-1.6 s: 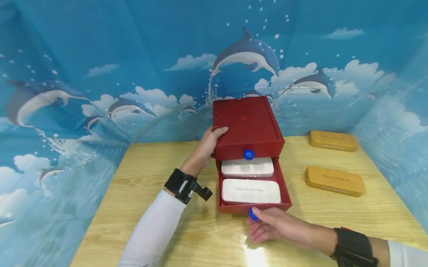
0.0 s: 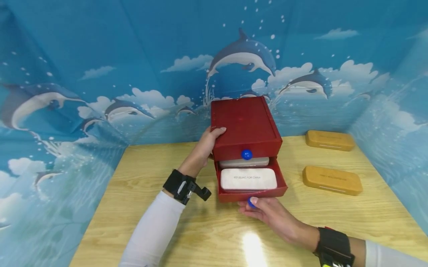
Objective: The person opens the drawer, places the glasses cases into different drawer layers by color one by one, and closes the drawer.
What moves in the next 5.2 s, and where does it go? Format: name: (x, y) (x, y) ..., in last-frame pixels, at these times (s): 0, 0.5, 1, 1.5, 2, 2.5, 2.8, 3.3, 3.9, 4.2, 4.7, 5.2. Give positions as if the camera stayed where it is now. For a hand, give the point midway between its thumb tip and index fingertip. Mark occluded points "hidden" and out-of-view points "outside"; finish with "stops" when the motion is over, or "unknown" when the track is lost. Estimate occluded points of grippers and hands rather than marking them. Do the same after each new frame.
red drawer with blue knob: (252, 194) (249, 183) (247, 170) (246, 164) stops
red drawer with blue knob: hidden hidden hidden (244, 176) (244, 176) (244, 176) (244, 176) (244, 175) (244, 176) (245, 179) (246, 190) (247, 200)
right hand: (249, 205) (243, 189) (241, 179) (240, 172) (240, 171) (244, 178) (247, 183) (242, 180) (241, 182) (241, 184) (244, 198) (245, 213)

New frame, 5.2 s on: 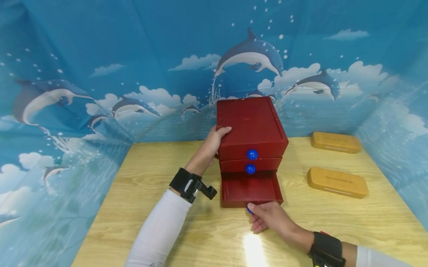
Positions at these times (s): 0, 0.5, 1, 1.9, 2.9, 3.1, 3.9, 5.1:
red drawer with blue knob: (251, 200) (254, 208) (255, 214) stops
right hand: (249, 213) (251, 224) (253, 231) (254, 246) (290, 193) (298, 182) (322, 178) (313, 181)

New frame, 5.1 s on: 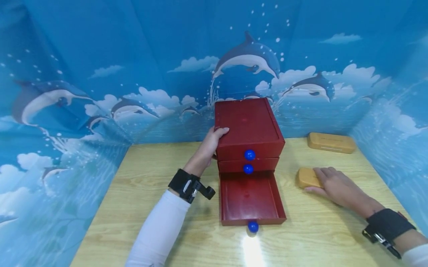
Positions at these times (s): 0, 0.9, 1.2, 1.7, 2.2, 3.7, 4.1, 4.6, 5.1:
tan glasses case: (326, 180) (288, 185) (272, 189) (255, 191) (252, 189) (250, 183) stops
right hand: (310, 180) (274, 184) (258, 189) (241, 193) (238, 192) (236, 188) (242, 189) (250, 197) (277, 179)

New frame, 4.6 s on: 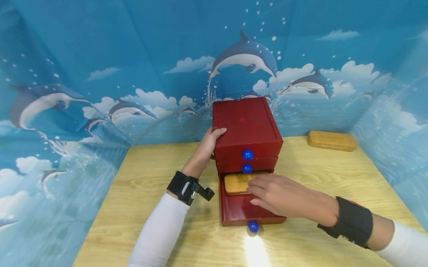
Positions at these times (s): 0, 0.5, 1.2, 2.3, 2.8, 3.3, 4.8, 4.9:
tan glasses case: (332, 141) (332, 141) (332, 141) (330, 140) (328, 139) (328, 142) (326, 160) (323, 163)
right hand: (248, 198) (275, 179) (300, 155) (320, 140) (319, 140) (321, 145) (317, 165) (314, 167)

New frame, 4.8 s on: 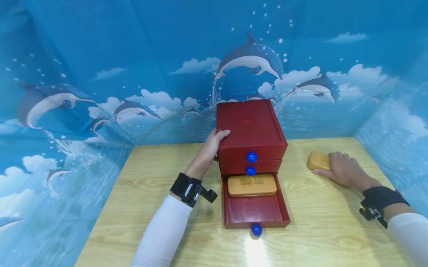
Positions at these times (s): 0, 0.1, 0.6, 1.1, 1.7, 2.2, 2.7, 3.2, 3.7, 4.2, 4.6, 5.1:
tan glasses case: (332, 164) (329, 167) (319, 173) (300, 185) (272, 199) (261, 200) (260, 202) (260, 208) (262, 209) (263, 213) (266, 210) (266, 210)
right hand: (322, 168) (318, 170) (308, 175) (287, 186) (257, 199) (245, 201) (247, 211) (248, 216) (250, 218) (252, 215) (253, 204) (262, 230)

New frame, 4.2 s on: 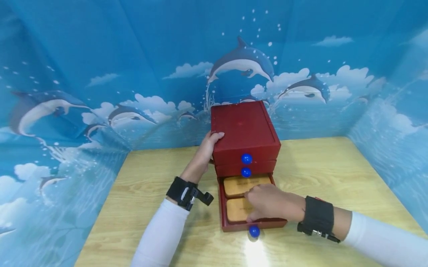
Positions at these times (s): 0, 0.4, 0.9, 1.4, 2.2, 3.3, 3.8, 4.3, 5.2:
red drawer with blue knob: (254, 225) (254, 225) (254, 225) (254, 225) (253, 224) (249, 207) (249, 208) (246, 197) (245, 179)
right hand: (248, 216) (248, 204) (257, 230) (261, 246) (252, 234) (245, 213) (244, 215) (243, 204) (240, 183)

